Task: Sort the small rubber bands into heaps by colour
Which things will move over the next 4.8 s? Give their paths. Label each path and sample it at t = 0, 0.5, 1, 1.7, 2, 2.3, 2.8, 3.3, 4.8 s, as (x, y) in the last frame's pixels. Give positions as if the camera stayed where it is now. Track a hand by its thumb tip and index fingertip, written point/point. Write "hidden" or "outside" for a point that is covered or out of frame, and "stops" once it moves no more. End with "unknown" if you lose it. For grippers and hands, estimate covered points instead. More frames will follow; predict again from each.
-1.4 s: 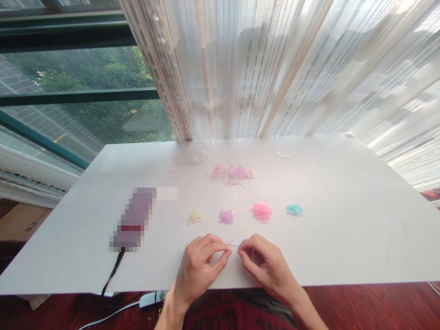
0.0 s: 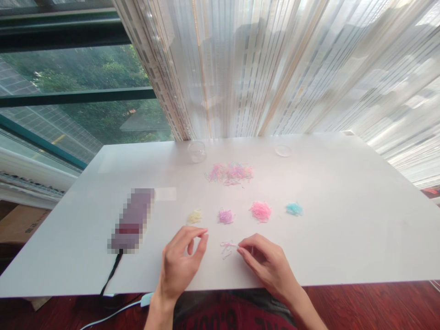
left hand: (204, 235)/(208, 233) (232, 252)/(237, 253) (230, 250)/(235, 250) (231, 252)/(236, 249) (231, 253)/(237, 250) (231, 253)/(236, 247) (232, 253)/(236, 250) (231, 252)/(236, 249) (230, 251)/(233, 253)

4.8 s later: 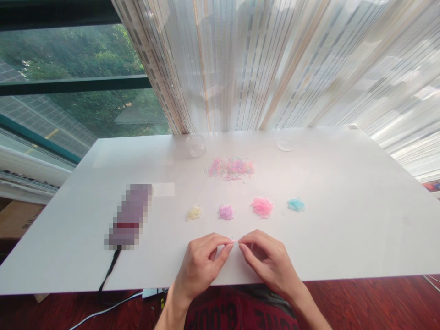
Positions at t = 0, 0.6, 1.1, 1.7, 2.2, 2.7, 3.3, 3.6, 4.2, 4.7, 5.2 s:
blue rubber band: (238, 241) (244, 239) (305, 201) hidden hidden hidden hidden hidden hidden hidden hidden
left hand: (230, 247)/(233, 249) (228, 244)/(231, 243) (225, 241)/(230, 243) (220, 240)/(226, 242) (219, 242)/(222, 238) (222, 239)/(225, 243) (228, 244)/(232, 247) (229, 244)/(233, 241) (228, 243)/(231, 244) stops
right hand: (242, 243)/(239, 249) (251, 244)/(249, 250) (310, 199)/(309, 202) (314, 203)/(309, 203) (245, 243)/(239, 241) (235, 244)/(231, 240) (237, 242)/(233, 244) stops

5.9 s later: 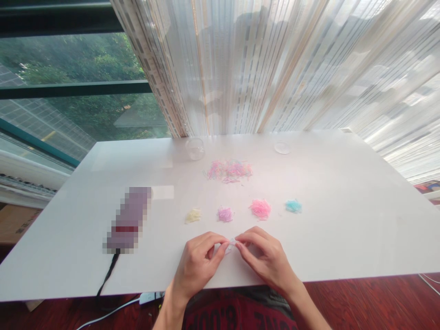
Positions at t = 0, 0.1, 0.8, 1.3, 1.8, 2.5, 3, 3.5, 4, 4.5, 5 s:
pink rubber band: hidden hidden (235, 242) (236, 243) (270, 206) hidden hidden hidden hidden hidden hidden
right hand: (240, 242)/(235, 244) (240, 243)/(236, 245) (241, 242)/(236, 246) (241, 243)/(236, 247) (274, 207)/(272, 211) (262, 226)/(256, 223) (237, 246)/(235, 247) (241, 245)/(237, 247) (236, 246)/(233, 248) (237, 247)/(232, 249) (239, 248)/(235, 251)

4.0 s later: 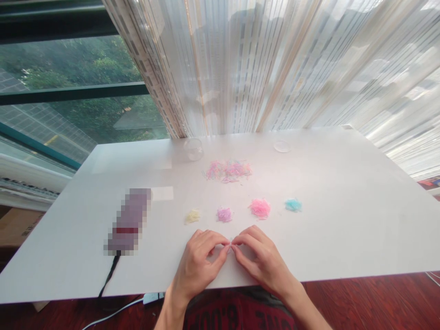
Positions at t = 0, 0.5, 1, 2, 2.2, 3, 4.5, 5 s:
left hand: (226, 245)/(229, 248) (226, 246)/(228, 251) (226, 247)/(228, 253) (227, 249)/(228, 246) (230, 249)/(232, 245) (227, 247)/(231, 248) (225, 244)/(227, 248) (223, 241)/(226, 239)
right hand: (235, 246)/(232, 248) (236, 247)/(231, 249) (238, 248)/(234, 251) (239, 245)/(236, 249) (239, 246)/(235, 249) (240, 247)/(234, 247) (242, 242)/(239, 248) (241, 236)/(238, 240)

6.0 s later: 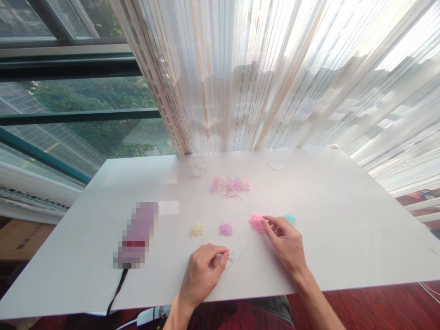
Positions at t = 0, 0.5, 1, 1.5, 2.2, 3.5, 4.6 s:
purple rubber band: hidden hidden hidden hidden (262, 221) (240, 227) hidden
right hand: (263, 220)/(261, 221) (268, 228)/(265, 227) (260, 222)/(257, 224) (262, 223)/(260, 227) (266, 223)/(263, 224) (245, 229)/(242, 232) (253, 245)/(247, 244)

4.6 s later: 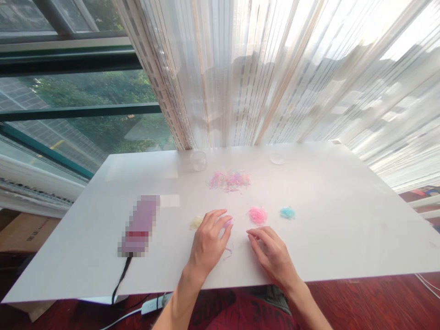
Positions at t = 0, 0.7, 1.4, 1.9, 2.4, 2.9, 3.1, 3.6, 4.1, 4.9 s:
small tangle of mixed-colour rubber bands: (228, 251) (228, 251) (228, 251) (231, 248) (234, 244) stops
left hand: (228, 224)/(233, 219) (230, 222)/(233, 218) (222, 245)/(225, 249) (228, 243)/(231, 247) (229, 245)/(232, 242) (228, 243)/(232, 243) (231, 243)/(234, 243) (232, 242)/(235, 242) (232, 243)/(234, 242) (229, 246)/(230, 246)
right hand: (252, 237)/(246, 235) (255, 241)/(251, 241) (242, 250)/(237, 244) (239, 245)/(234, 241) (241, 243)/(237, 246) (241, 243)/(238, 246) (241, 243)/(237, 247) (241, 244)/(237, 246) (241, 244)/(238, 246) (241, 245)/(237, 249)

